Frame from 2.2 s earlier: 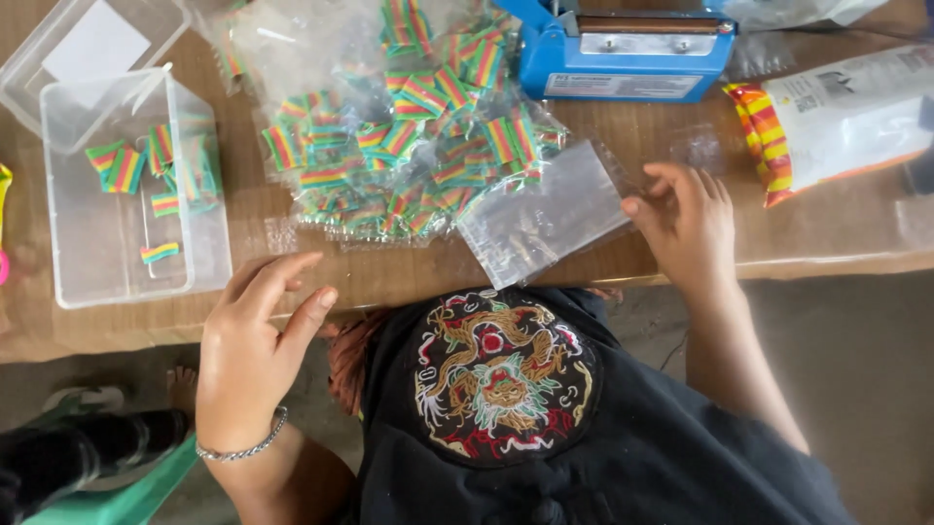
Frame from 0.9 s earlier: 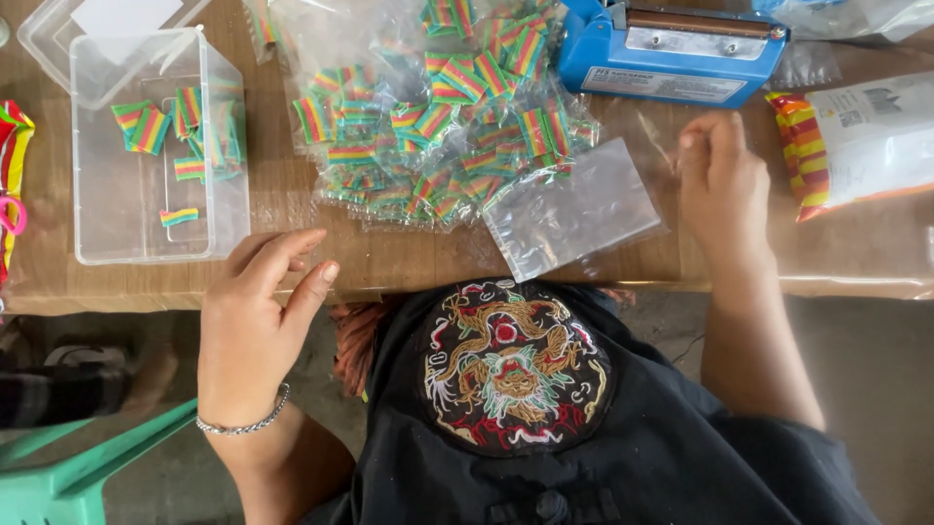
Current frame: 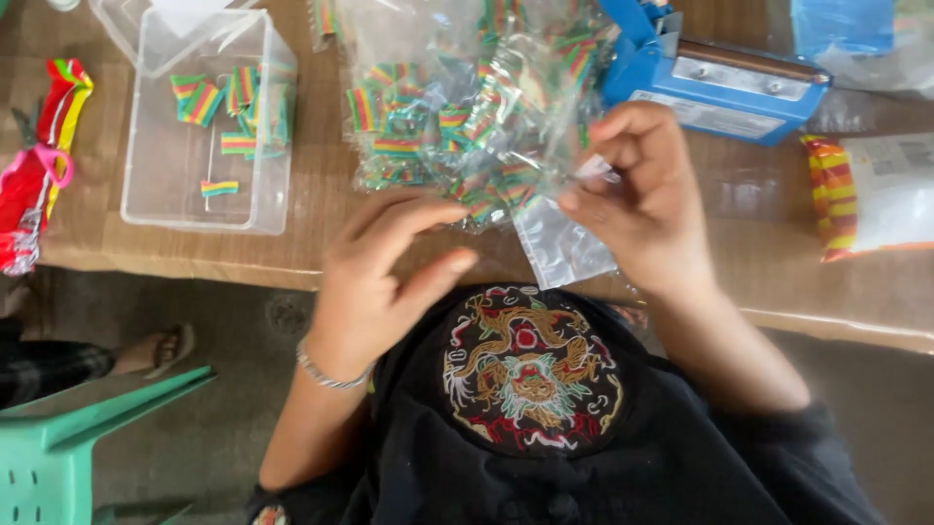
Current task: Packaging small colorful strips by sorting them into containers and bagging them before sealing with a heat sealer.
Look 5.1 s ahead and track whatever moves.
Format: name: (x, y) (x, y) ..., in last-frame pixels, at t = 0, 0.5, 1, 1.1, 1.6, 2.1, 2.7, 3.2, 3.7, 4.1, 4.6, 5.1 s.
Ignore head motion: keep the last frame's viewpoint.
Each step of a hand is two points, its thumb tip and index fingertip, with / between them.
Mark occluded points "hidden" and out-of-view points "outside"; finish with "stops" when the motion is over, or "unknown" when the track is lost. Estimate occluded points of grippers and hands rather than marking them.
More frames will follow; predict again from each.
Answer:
small clear plastic bag: (528, 146) (430, 121) (402, 161) (400, 168) (413, 100) (460, 29) (478, 24) (411, 79) (398, 106) (416, 116) (453, 71) (456, 76)
rainbow candy strip: hidden hidden hidden hidden hidden hidden hidden (203, 129) (348, 124) (412, 121) (449, 62) (455, 61)
left hand: (466, 248)/(457, 211) (406, 160)/(401, 169) (368, 179)/(364, 175) (351, 169)/(343, 166) (185, 163)/(219, 142) (211, 146)/(201, 123) (214, 136)/(212, 110) (209, 139)/(201, 123) (349, 127)/(341, 102) (389, 125)/(393, 93) (203, 91)/(205, 108) (220, 115)/(202, 122)
right hand: (559, 195)/(597, 134) (426, 140)/(447, 145) (400, 166)/(379, 146) (414, 161)/(400, 152) (445, 80)/(450, 74) outside outside (443, 69)/(445, 60) (406, 94)/(414, 91) (423, 71)/(432, 71) (476, 10)/(487, 8) (480, 10)/(493, 11)

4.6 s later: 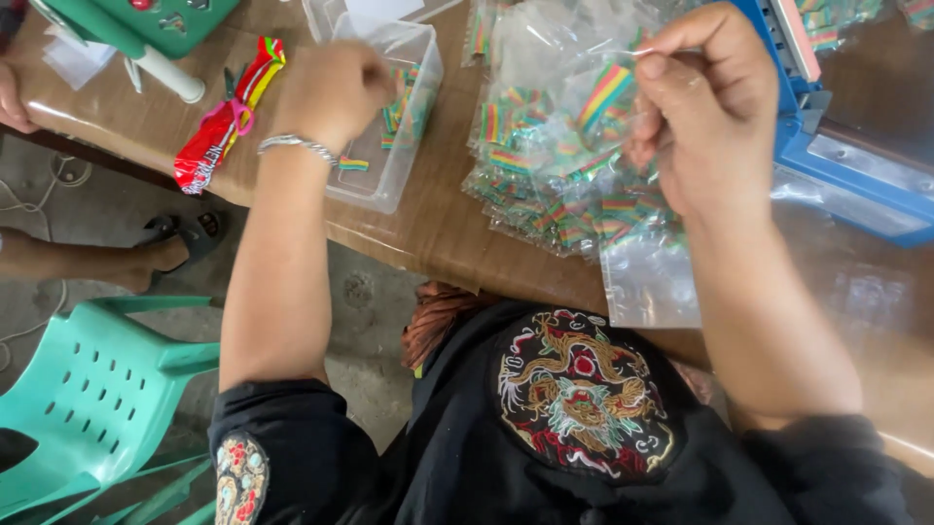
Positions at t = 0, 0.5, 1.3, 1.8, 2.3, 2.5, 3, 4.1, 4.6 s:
small clear plastic bag: (601, 105) (602, 110) (597, 111) (592, 110) (588, 115) (574, 123) (550, 142) (573, 136) (576, 124)
rainbow candy strip: (604, 96) (609, 97) (605, 96) (599, 95) (595, 99) (583, 109) (558, 133) (568, 143) (568, 140)
rainbow candy strip: hidden hidden hidden hidden hidden (381, 105) (453, 115) (571, 123) (570, 115)
left hand: (383, 83)/(379, 97) (382, 105)/(369, 107) (388, 116)/(400, 95) (389, 110)/(409, 82) (382, 116)/(391, 102) (377, 114)/(382, 104) (442, 115)/(431, 100) (558, 100)/(585, 106) (547, 102)/(542, 123)
right hand: (643, 58)/(654, 58) (645, 58)/(657, 61) (640, 58)/(653, 58) (632, 59)/(650, 58) (626, 63)/(642, 65) (612, 75)/(624, 75) (579, 106)/(589, 105) (609, 84)/(608, 86) (619, 72)/(621, 74)

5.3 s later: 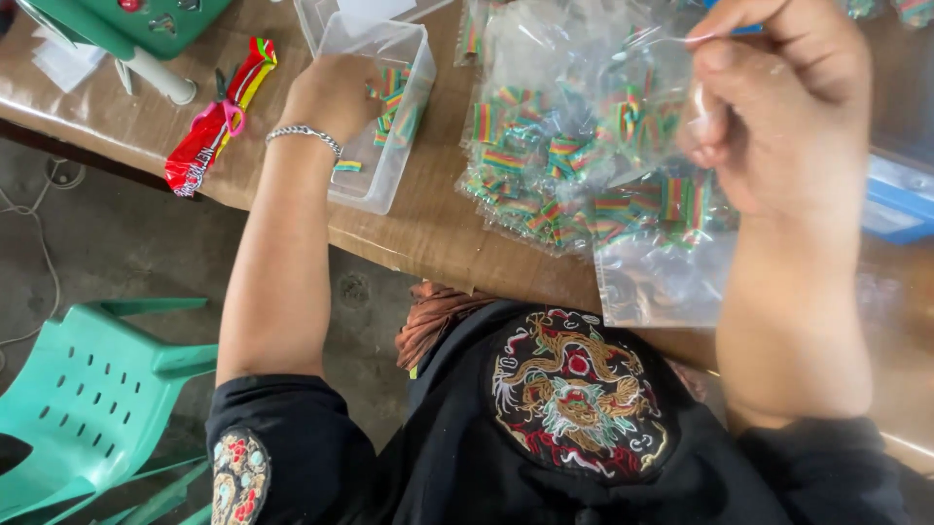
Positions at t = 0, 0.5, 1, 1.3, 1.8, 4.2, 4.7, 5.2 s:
small clear plastic bag: (636, 109) (628, 114) (628, 116) (623, 114) (575, 134) hidden (565, 95) (611, 108)
rainbow candy strip: (628, 120) (613, 127) (608, 129) (606, 129) hidden hidden hidden hidden
rainbow candy strip: hidden hidden hidden (392, 64) (477, 49) hidden hidden hidden
left hand: (369, 102)/(380, 99) (382, 81)/(374, 84) (394, 84)/(384, 77) (379, 73)/(381, 72) (469, 65)/(460, 57) unknown
right hand: (701, 49)/(702, 45) (690, 50)/(693, 45) (688, 51)/(694, 47) (679, 55)/(684, 51) (611, 89)/(619, 85) (537, 226)/(523, 74) (541, 179)/(565, 126) (772, 52)/(747, 23)

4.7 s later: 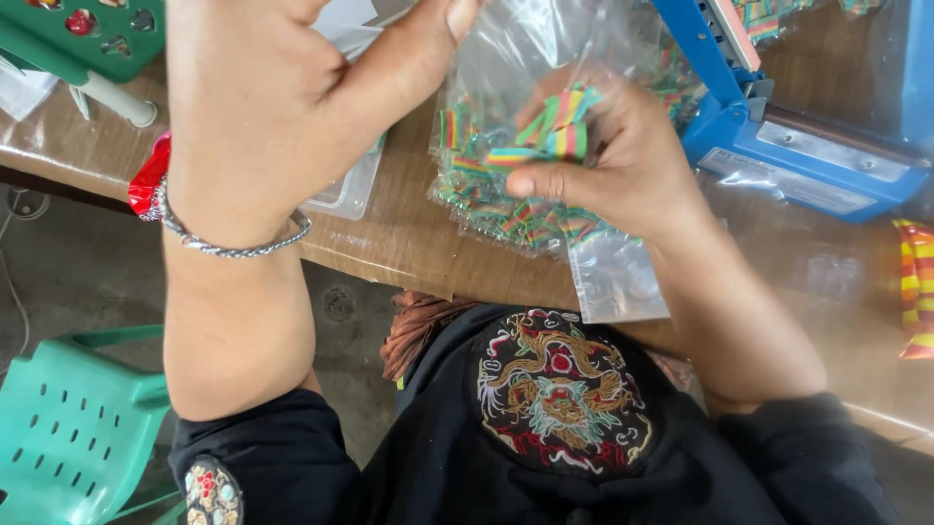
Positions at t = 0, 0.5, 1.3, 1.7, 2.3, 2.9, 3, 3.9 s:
small clear plastic bag: (528, 95) (575, 106) (579, 114) (579, 114) (579, 114) (579, 114) (579, 114) hidden
small clear plastic bag: hidden hidden hidden hidden (660, 280) (770, 202) (733, 199) (530, 157)
right hand: (508, 181)/(528, 127) (722, 43)/(698, 15) (746, 38)/(706, 25) unknown

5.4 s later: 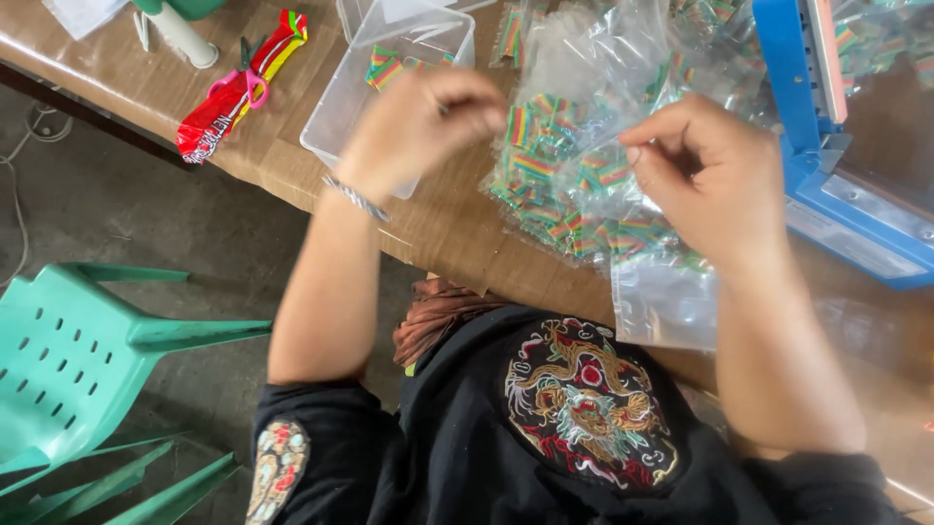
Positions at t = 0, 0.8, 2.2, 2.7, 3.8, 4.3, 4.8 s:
small clear plastic bag: (606, 182) (621, 171) (624, 155) (649, 152) (628, 159) (648, 166) (652, 154)
rainbow candy strip: hidden (434, 48) (618, 158) hidden hidden hidden hidden
rainbow candy strip: hidden hidden hidden hidden (513, 47) (669, 134) hidden
left hand: (496, 119)/(499, 116) (415, 55)/(409, 61) (634, 184)/(603, 154) (424, 38)/(428, 39) (504, 69)/(489, 47) (658, 159)/(678, 114) unknown
right hand: (637, 146)/(630, 146) (659, 134)/(657, 128) (649, 124)/(647, 120) (691, 99)/(691, 98) (668, 113)/(668, 108) (694, 102)/(697, 101) (703, 98)/(702, 98)

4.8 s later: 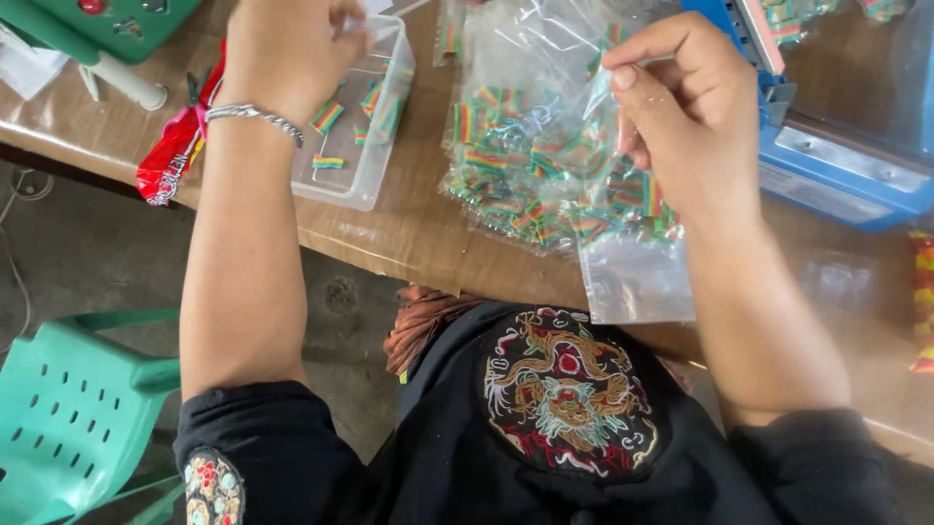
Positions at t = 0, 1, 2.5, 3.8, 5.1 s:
small clear plastic bag: (584, 131) (587, 134) (581, 153) (583, 114) (630, 122)
right hand: (619, 68)/(618, 67) (620, 71)/(621, 75) (603, 94)/(596, 93) (615, 106)/(644, 8) (741, 292)/(786, 283)

